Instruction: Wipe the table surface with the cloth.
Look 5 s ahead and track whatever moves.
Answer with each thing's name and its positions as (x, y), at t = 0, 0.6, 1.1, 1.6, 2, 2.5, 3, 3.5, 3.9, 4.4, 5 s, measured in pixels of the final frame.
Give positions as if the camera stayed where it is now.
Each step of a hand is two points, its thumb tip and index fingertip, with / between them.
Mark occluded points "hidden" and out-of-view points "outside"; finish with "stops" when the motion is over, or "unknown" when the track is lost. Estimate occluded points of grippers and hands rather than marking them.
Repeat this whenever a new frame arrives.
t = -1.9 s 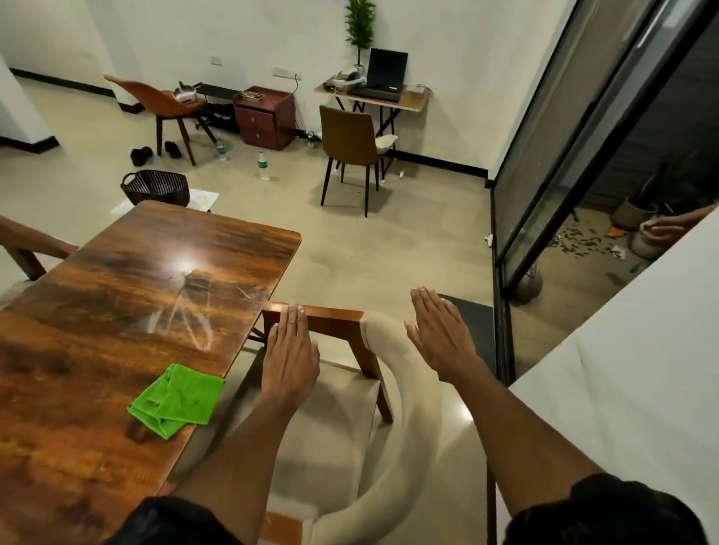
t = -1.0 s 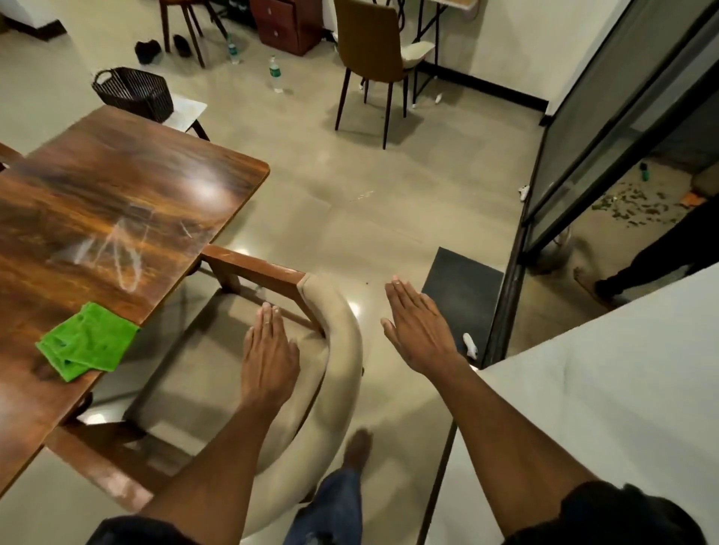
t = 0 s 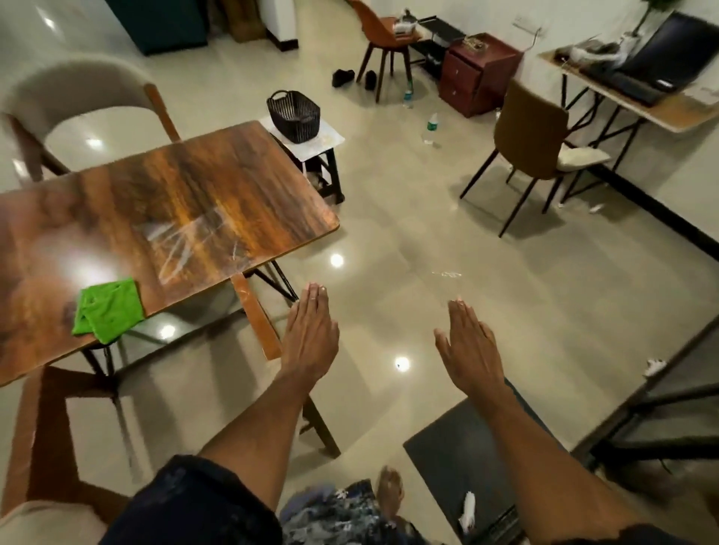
green cloth: (109, 309) (109, 309) (109, 309) (109, 309) (109, 309) (109, 309) (101, 307) (163, 246) (163, 254) (179, 222) (204, 216)
left hand: (331, 314)/(315, 281) (348, 274)/(330, 248) (334, 222)/(315, 202) (261, 202)/(231, 192) (212, 248)/(176, 246) (138, 287)/(113, 296) (75, 319)/(50, 320) (124, 274)/(98, 270) (128, 278)/(103, 273) (129, 275)/(105, 271) (173, 249)/(152, 244)
right hand: (440, 328)/(457, 301) (434, 274)/(438, 252) (410, 212)/(411, 193) (323, 173)/(317, 161) (273, 199)/(264, 192) (166, 258)/(156, 247) (90, 316)/(91, 293) (152, 244)/(151, 226) (146, 259)/(153, 236) (168, 225)/(172, 208) (195, 218)/(197, 201)

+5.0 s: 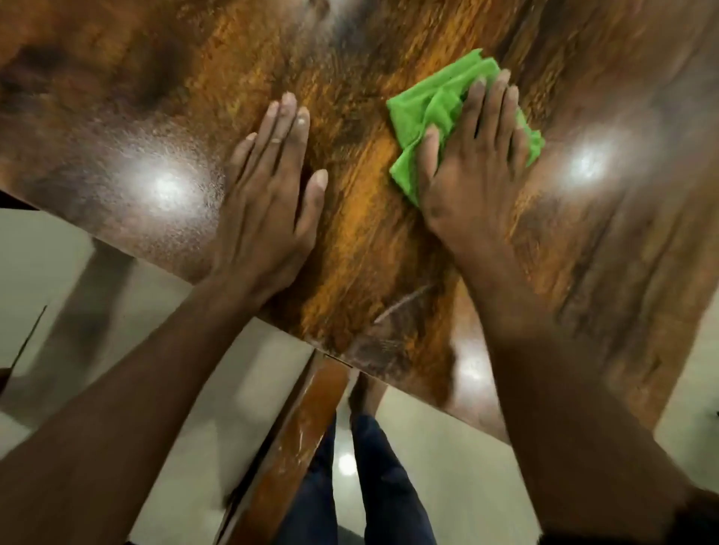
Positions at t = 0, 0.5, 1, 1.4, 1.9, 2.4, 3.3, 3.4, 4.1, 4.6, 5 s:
green cloth: (461, 126) (398, 292) (382, 278) (475, 324) (490, 333) stops
left hand: (313, 168)/(292, 102) (328, 182)/(308, 117) (322, 183)/(309, 124) (341, 165)/(312, 123) unknown
right hand: (439, 131)/(493, 89) (375, 313)/(421, 255) (341, 297)/(398, 245) (489, 314)/(519, 264) unknown

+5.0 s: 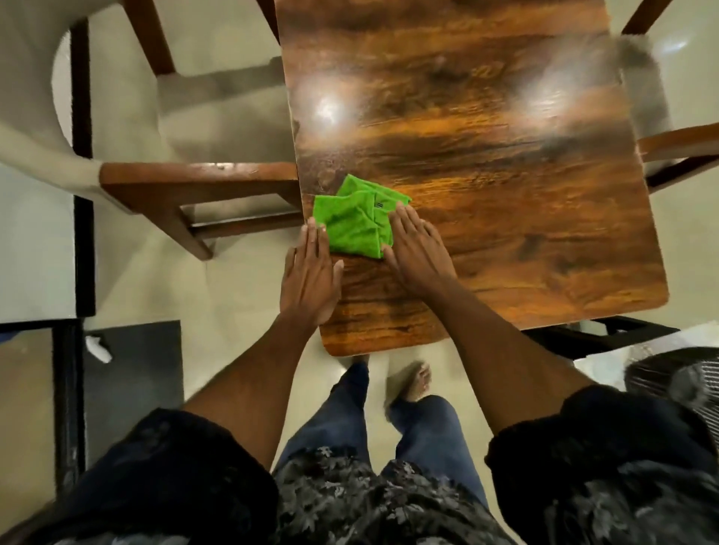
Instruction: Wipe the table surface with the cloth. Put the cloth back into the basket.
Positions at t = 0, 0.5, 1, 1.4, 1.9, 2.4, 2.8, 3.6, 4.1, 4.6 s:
green cloth: (357, 218) (366, 240) (483, 249) (629, 266) (651, 276) (691, 298) outside outside outside outside
left hand: (337, 258)/(317, 225) (343, 268)/(326, 239) (457, 271)/(450, 239) (599, 284)/(595, 247) (601, 312)/(613, 269) (630, 309)/(626, 301) outside outside (685, 379)/outside (648, 386)/(662, 381)
right hand: (384, 244)/(395, 207) (342, 255)/(349, 222) (464, 263)/(472, 230) (611, 274)/(628, 247) (610, 303)/(636, 274) (651, 344)/(656, 321) outside outside (697, 410)/outside (653, 399)/(676, 390)

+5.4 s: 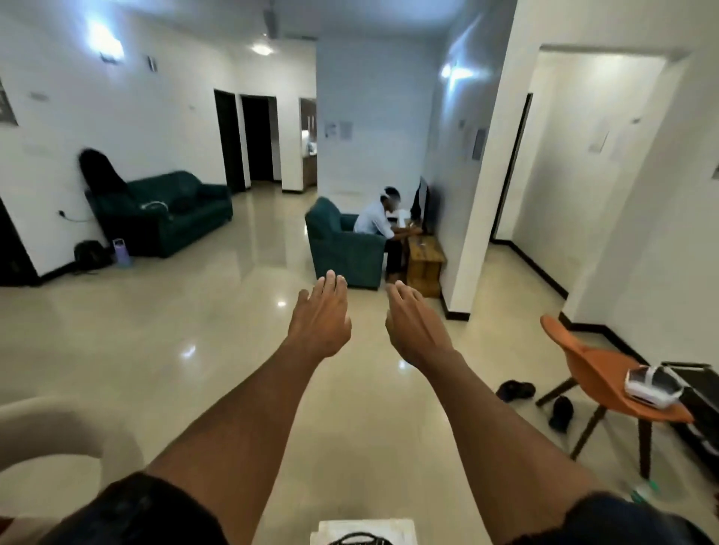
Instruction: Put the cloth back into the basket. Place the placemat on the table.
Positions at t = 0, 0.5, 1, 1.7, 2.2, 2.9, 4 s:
black plastic basket: (359, 539) (359, 539) (359, 539) (359, 539) outside outside outside
white floral placemat: (363, 530) (363, 530) (363, 530) (363, 530) (363, 530) outside outside
left hand: (347, 312)/(339, 273) (334, 320)/(328, 277) (312, 359)/(303, 320) outside outside outside outside
right hand: (392, 311)/(389, 288) (405, 301)/(399, 282) (394, 337)/(389, 318) outside outside outside outside

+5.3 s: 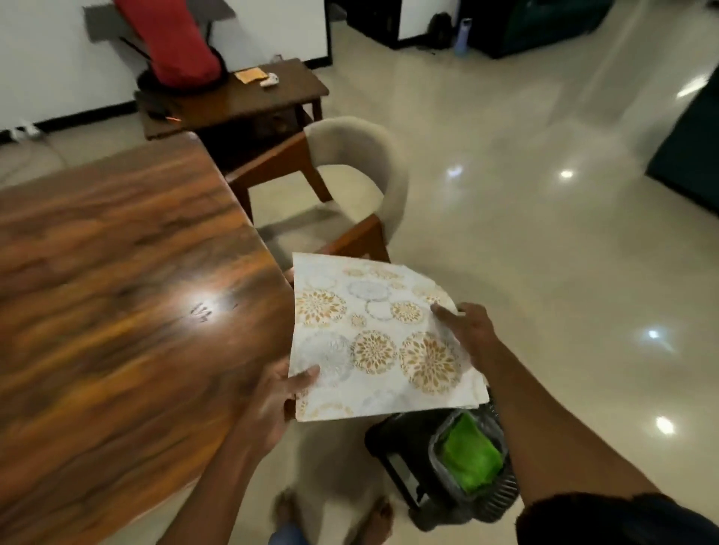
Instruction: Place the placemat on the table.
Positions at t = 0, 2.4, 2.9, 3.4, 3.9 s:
white floral placemat: (380, 339) (194, 249) (180, 247) (175, 245) (170, 242)
white floral placemat: hidden (73, 307) (67, 298) stops
left hand: (321, 378)/(325, 365) (23, 313)/outside (103, 297)/(88, 280) stops
right hand: (429, 303)/(450, 327) (249, 229)/(254, 228) (199, 257)/(202, 240) (190, 252)/(193, 236) (190, 252)/(190, 234)

